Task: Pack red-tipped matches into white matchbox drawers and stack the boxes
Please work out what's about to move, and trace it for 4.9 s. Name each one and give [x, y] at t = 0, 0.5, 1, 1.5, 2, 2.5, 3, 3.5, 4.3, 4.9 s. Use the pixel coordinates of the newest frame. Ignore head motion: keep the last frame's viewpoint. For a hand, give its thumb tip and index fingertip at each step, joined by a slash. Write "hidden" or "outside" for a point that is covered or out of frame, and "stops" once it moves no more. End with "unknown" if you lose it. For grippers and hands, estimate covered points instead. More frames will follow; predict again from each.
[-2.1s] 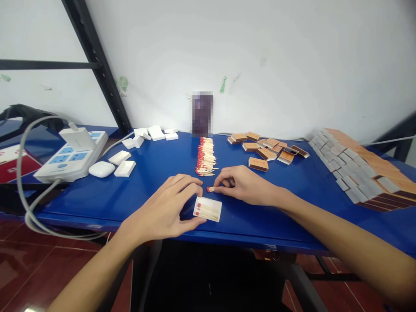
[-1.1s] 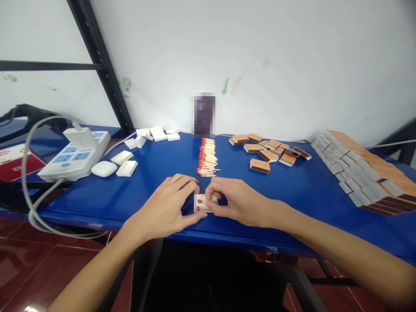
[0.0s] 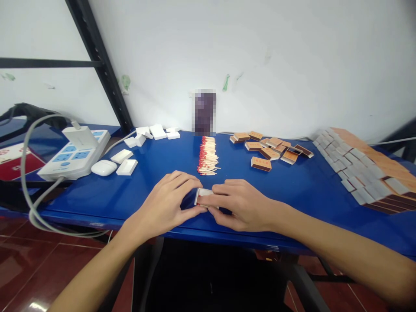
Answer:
left hand: [204, 207]/[202, 191] [204, 206]/[202, 192] [204, 207]/[202, 192] [205, 207]/[202, 193] [202, 208]/[199, 195] [204, 212]/[197, 197] [204, 211]/[199, 197] [202, 213]/[199, 199] [204, 214]/[205, 194] [204, 215]/[201, 202]
right hand: [211, 209]/[201, 206] [213, 209]/[202, 206] [211, 208]/[202, 205] [211, 207]/[202, 201] [212, 207]/[206, 206] [218, 177]/[215, 174] [217, 175]/[216, 177] [217, 182]/[217, 184] [213, 180]/[205, 180] [217, 177]/[216, 182]

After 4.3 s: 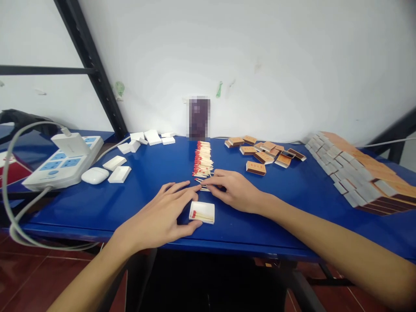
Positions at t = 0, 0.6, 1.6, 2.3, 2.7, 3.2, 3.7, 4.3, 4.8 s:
left hand: [200, 222]/[201, 201] [200, 223]/[197, 209] [201, 222]/[197, 209] [201, 223]/[196, 208] [201, 223]/[196, 208] stops
right hand: [210, 187]/[201, 186] [213, 183]/[213, 188] [209, 180]/[213, 185] [214, 177]/[215, 182] [215, 181]/[215, 184] [211, 188]/[212, 191] [211, 187]/[212, 192] [205, 179]/[207, 183] [210, 185]/[215, 190]

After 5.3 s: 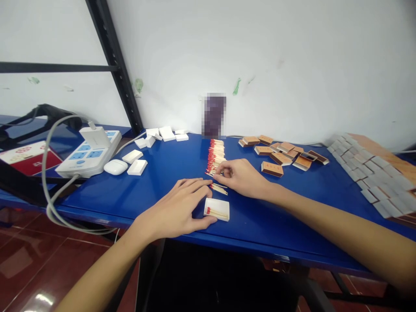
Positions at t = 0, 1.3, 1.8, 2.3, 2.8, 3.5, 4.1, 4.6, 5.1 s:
right hand: [216, 177]/[218, 180] [218, 176]/[216, 179] [221, 185]/[221, 187] [225, 181]/[230, 186] [226, 179]/[229, 184] [218, 180]/[218, 183] [218, 191]/[216, 193] [217, 190]/[224, 194] [219, 188]/[225, 193]

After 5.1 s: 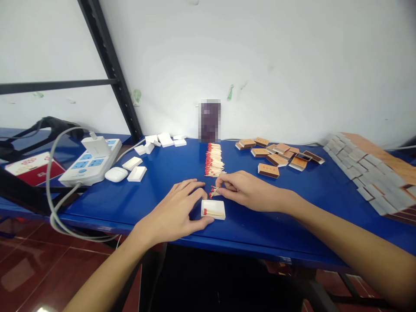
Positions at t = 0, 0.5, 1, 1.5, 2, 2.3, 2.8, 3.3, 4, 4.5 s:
bunch of red-tipped matches: [217, 192] [211, 204] [213, 209] [211, 209] hidden hidden hidden hidden hidden hidden
small bunch of red-tipped matches: hidden hidden hidden hidden [214, 194] [214, 194] [217, 193] [223, 191] [211, 205] hidden
right hand: [216, 191]/[223, 196] [211, 211]/[213, 216] [219, 202]/[219, 205] [217, 206]/[225, 213] [221, 197]/[211, 192] [216, 204]/[216, 207] [219, 195]/[217, 193] [226, 194]/[232, 196] [213, 207]/[217, 208] [226, 188]/[234, 196]

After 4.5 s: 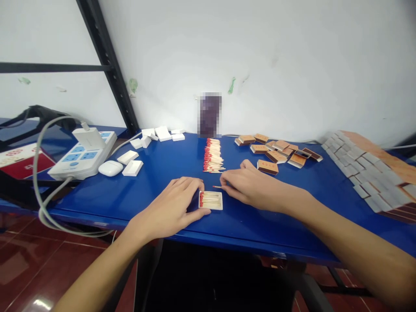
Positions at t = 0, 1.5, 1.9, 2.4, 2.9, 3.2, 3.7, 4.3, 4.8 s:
white matchbox drawer: [211, 200] [212, 204] [212, 204] [212, 204] [212, 204] [212, 205] [217, 211] stops
left hand: [211, 210]/[205, 196] [212, 213]/[206, 200] [212, 213]/[205, 200] [212, 214]/[206, 198] [212, 213]/[205, 200] [213, 213]/[204, 202] [214, 220]/[212, 204] [215, 220]/[208, 207] [215, 219]/[207, 207]
right hand: [224, 185]/[232, 193] [224, 175]/[222, 176] [225, 174]/[224, 177] [218, 181]/[217, 186] [222, 176]/[213, 175] [222, 179]/[215, 181] [222, 174]/[222, 178] [218, 173]/[215, 178] [220, 173]/[215, 177]

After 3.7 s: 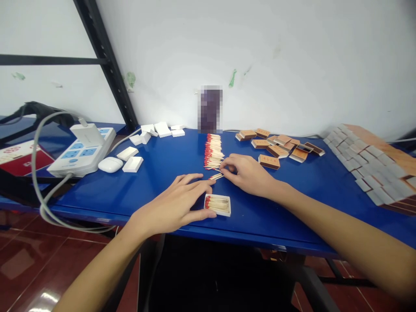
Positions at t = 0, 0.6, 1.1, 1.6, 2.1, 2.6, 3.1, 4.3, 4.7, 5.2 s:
right hand: [223, 170]/[222, 173] [219, 168]/[215, 173] [221, 168]/[216, 172] [221, 171]/[219, 175] [217, 168]/[216, 171] [217, 168]/[221, 172] [218, 172]/[216, 174] [214, 178]/[221, 179] [217, 174]/[218, 178] [216, 172]/[216, 175]

